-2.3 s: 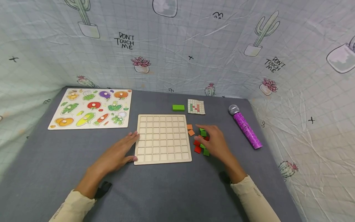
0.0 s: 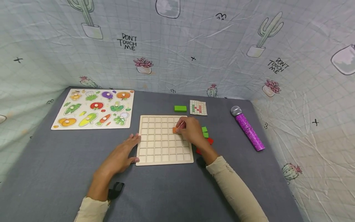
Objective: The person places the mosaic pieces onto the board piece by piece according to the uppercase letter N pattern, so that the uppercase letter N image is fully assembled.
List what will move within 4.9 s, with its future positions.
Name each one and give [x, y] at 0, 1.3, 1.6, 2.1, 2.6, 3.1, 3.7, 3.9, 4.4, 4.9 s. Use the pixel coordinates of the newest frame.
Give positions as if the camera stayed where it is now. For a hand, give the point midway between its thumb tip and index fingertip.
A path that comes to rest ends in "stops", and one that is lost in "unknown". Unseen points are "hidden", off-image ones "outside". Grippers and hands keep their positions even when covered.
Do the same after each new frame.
orange square mosaic tile: hidden hidden hidden [193, 136] [194, 137] [190, 136] [182, 137] [178, 137] [173, 136] [171, 136]
right hand: [175, 129] [181, 130] [188, 132] [191, 136] [192, 136] [189, 135] [181, 136] [178, 137] [173, 136] [172, 136]

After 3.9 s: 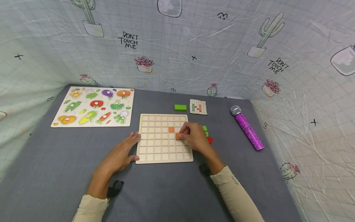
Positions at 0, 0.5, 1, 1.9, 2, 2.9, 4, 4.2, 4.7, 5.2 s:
orange square mosaic tile: hidden [202, 138] [202, 138] hidden hidden [201, 138] [186, 138] [183, 139] [176, 142] [172, 142]
right hand: [178, 136] [173, 135] [172, 135] [187, 136] [190, 136] [198, 138] [186, 138] [183, 139] [176, 141] [173, 141]

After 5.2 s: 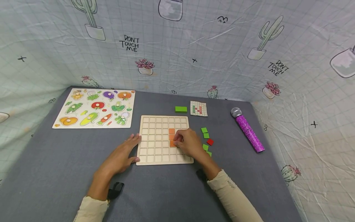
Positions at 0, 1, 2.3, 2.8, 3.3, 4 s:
red square mosaic tile: hidden hidden [198, 145] [196, 145] [189, 145] [176, 150]
right hand: [173, 143] [178, 143] [196, 145] [194, 144] [189, 144] [177, 150]

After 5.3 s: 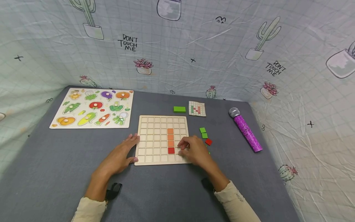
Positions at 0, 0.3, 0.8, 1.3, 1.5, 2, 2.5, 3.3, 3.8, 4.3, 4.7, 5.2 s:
red square mosaic tile: [197, 152] [197, 152] [197, 152] [198, 152] [197, 151] [191, 148] [181, 146] [168, 145] [164, 144] stops
right hand: [178, 151] [183, 151] [192, 151] [194, 153] [193, 153] [191, 148] [182, 146] [169, 144] [165, 142] [166, 143] [166, 144] [174, 144]

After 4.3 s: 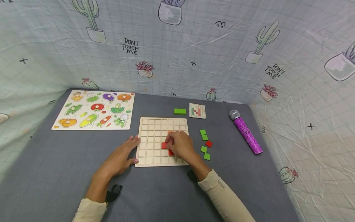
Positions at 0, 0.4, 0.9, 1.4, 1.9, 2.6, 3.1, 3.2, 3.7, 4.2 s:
right hand: [166, 145] [166, 146] [174, 145] [185, 145] [198, 144] [210, 143] [208, 144] [208, 145] [209, 145] [204, 143]

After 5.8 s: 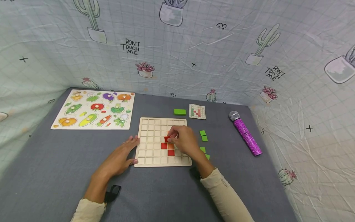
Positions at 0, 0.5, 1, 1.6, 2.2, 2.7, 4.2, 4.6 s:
red square mosaic tile: [168, 139] [160, 140] [157, 139] stops
right hand: [167, 139] [160, 139] [158, 138] [157, 140] [165, 138] [180, 135] [200, 132] [199, 132]

